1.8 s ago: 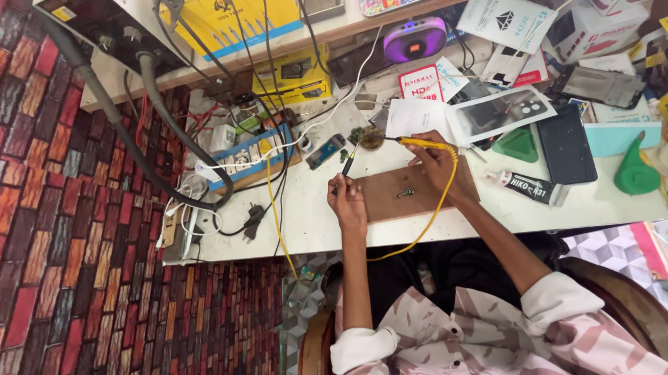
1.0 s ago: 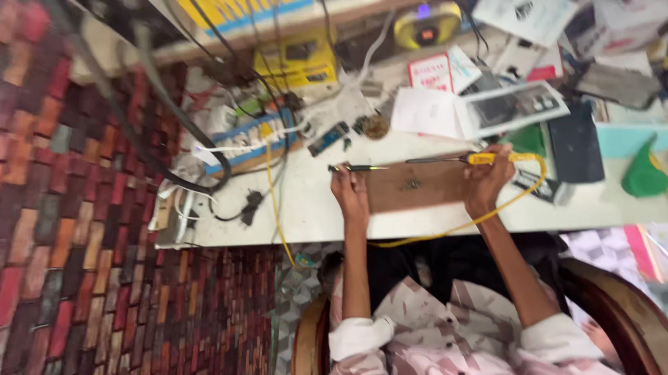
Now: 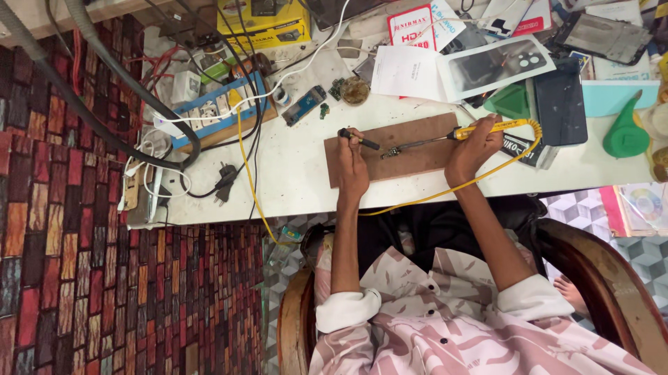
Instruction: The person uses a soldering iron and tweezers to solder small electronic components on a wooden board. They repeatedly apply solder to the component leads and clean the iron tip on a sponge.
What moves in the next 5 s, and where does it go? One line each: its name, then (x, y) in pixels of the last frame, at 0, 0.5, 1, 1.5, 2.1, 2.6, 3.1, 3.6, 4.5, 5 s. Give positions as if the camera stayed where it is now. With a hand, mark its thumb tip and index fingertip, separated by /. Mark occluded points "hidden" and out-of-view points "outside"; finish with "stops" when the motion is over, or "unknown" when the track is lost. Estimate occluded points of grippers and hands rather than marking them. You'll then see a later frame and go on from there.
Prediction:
yellow soldering iron: (464, 132) (469, 135) (472, 133) (472, 126) (459, 113) (453, 110) (425, 94) (407, 97) stops
black and green precision screwdriver: (366, 142) (370, 143) (374, 142) (376, 138) (377, 135) (376, 133) (374, 133) (364, 130) (376, 109) (376, 113)
left hand: (352, 137)/(361, 138) (357, 143)/(363, 136) (360, 145)/(366, 134) (363, 143)/(366, 127) (364, 139)/(368, 126) (365, 135)/(370, 128) (361, 140)/(362, 125) (356, 130)/(360, 125) (375, 103)/(372, 100) (375, 110)/(364, 100)
right hand: (493, 117)/(476, 129) (498, 116)/(480, 131) (503, 115)/(483, 128) (502, 108)/(484, 122) (481, 86)/(473, 110) (471, 81)/(463, 105) (407, 95)/(422, 100) (387, 111)/(404, 104) (396, 111)/(402, 99) (397, 117)/(405, 108)

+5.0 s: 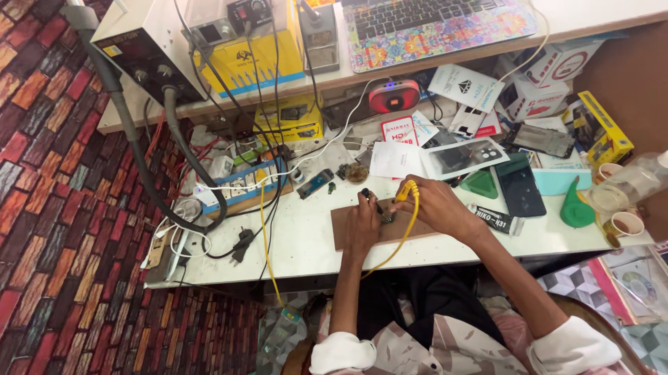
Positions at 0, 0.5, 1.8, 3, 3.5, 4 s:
yellow soldering iron: (403, 194) (412, 200) (404, 182) (397, 187) (453, 206) (451, 218)
black and green precision screwdriver: (376, 205) (377, 207) (376, 214) (375, 213) (373, 216) (372, 218)
left hand: (375, 203)/(366, 194) (376, 203)/(368, 197) (374, 208)/(374, 206) (372, 208)/(372, 207) (370, 211)/(369, 209) (369, 212)/(368, 211)
right hand: (394, 209)/(400, 202) (400, 204)/(411, 204) (403, 185)/(401, 178) (393, 192)/(391, 181) (477, 195)/(459, 201) (473, 201)/(457, 213)

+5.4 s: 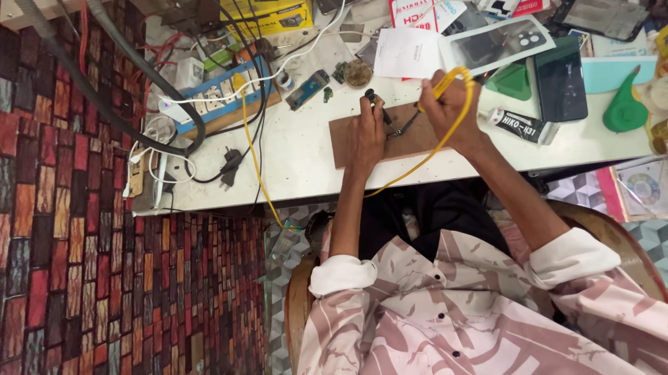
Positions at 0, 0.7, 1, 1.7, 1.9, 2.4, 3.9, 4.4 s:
yellow soldering iron: (430, 98) (410, 98) (407, 95) (409, 89) (405, 94) (390, 103) (349, 126) (351, 126)
black and green precision screwdriver: (382, 112) (377, 121) (382, 119) (354, 134) (359, 137) (280, 187) stops
dark blue smartphone: (562, 81) (562, 81) (562, 81) (562, 81) (562, 81) (562, 81) (553, 70) (554, 77)
left hand: (380, 104)/(374, 105) (373, 117)/(376, 110) (381, 115)/(377, 109) (346, 152)/(363, 143) (359, 142)/(362, 136) (404, 107)/(410, 86) (330, 123)/(344, 125) (330, 121)/(345, 122)
right hand: (424, 83)/(429, 103) (393, 94)/(406, 106) (388, 95)/(400, 98) (388, 100)/(399, 99) (386, 105)/(393, 100) (389, 116)/(395, 107) (529, 93)/(578, 82) (484, 142)/(516, 132)

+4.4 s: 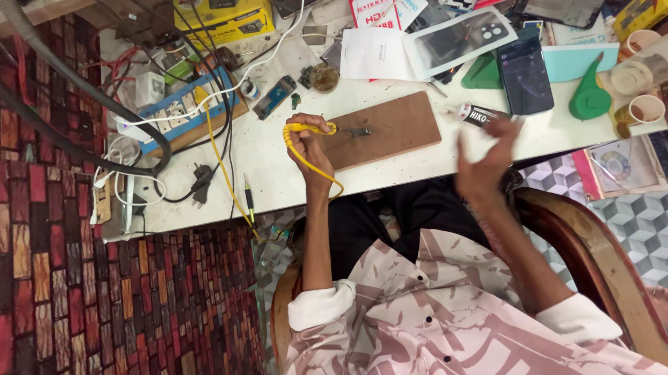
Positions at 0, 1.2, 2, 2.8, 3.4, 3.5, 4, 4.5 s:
yellow soldering iron: (324, 128) (409, 91) (409, 88) (426, 87) (432, 83) (435, 81) (422, 95) (414, 94)
black and green precision screwdriver: (249, 200) (243, 185) (277, 93) stops
small circuit board: (361, 131) (361, 131) (361, 131) (352, 126) (353, 116) (353, 113) (353, 122) (353, 122)
left hand: (302, 125)/(318, 124) (250, 198)/(242, 194) (294, 117)/(288, 117) (359, 136)/(347, 117) (357, 120)/(351, 110) (357, 118)/(349, 111) (328, 133)/(328, 115) (280, 133)/(271, 125)
right hand: (459, 133)/(489, 121) (414, 91)/(410, 85) (409, 88)/(406, 82) (444, 79)/(426, 84) (451, 72)/(431, 83) (453, 68)/(432, 84) (432, 79)/(422, 94) (422, 83)/(414, 95)

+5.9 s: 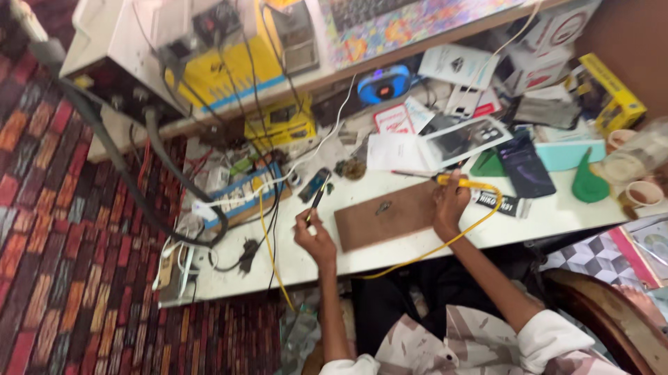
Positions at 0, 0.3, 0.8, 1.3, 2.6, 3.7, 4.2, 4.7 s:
yellow soldering iron: (447, 180) (449, 183) (449, 187) (447, 187) (445, 178) (450, 194) (453, 188) (449, 182)
black and green precision screwdriver: (316, 201) (342, 196) (353, 209) (362, 209) (347, 204) (363, 223) (361, 224) (328, 193)
left hand: (313, 209)/(313, 210) (336, 202)/(344, 212) (339, 207)/(349, 224) (352, 205)/(359, 223) (327, 197)/(343, 209) (350, 216)/(358, 230) (342, 219)/(355, 232) (331, 187)/(337, 194)
right hand: (459, 168)/(449, 178) (467, 168)/(453, 184) (463, 173)/(452, 185) (458, 173)/(448, 186) (458, 166)/(445, 174) (463, 178)/(452, 192) (465, 174)/(454, 185) (458, 171)/(450, 181)

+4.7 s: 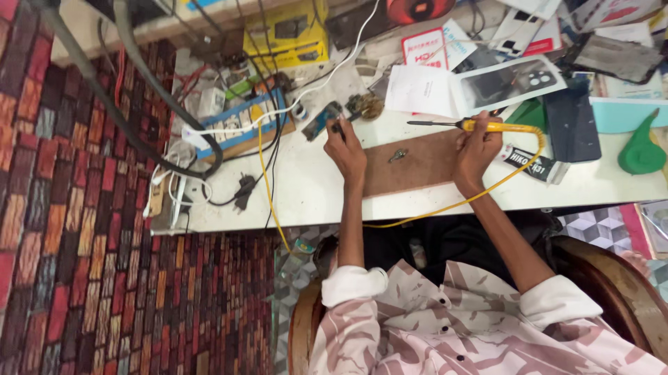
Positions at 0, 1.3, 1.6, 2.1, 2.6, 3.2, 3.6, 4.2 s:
yellow soldering iron: (472, 125) (421, 107) (422, 107) (423, 106) (426, 103) (423, 98) (424, 98) (464, 144)
black and green precision screwdriver: (338, 123) (363, 137) (381, 145) (374, 144) (379, 139) (383, 133) (363, 130) (359, 160)
left hand: (340, 118)/(346, 127) (346, 140)/(353, 157) (370, 140)/(369, 157) (360, 137)/(362, 157) (367, 134)/(367, 153) (370, 127)/(368, 144) (346, 126)/(356, 137) (341, 159)/(351, 175)
right hand: (485, 113)/(474, 124) (407, 106)/(411, 101) (413, 104)/(414, 101) (411, 103)/(413, 100) (410, 99)/(412, 96) (407, 92)/(409, 88) (405, 92)/(406, 89) (474, 131)/(475, 143)

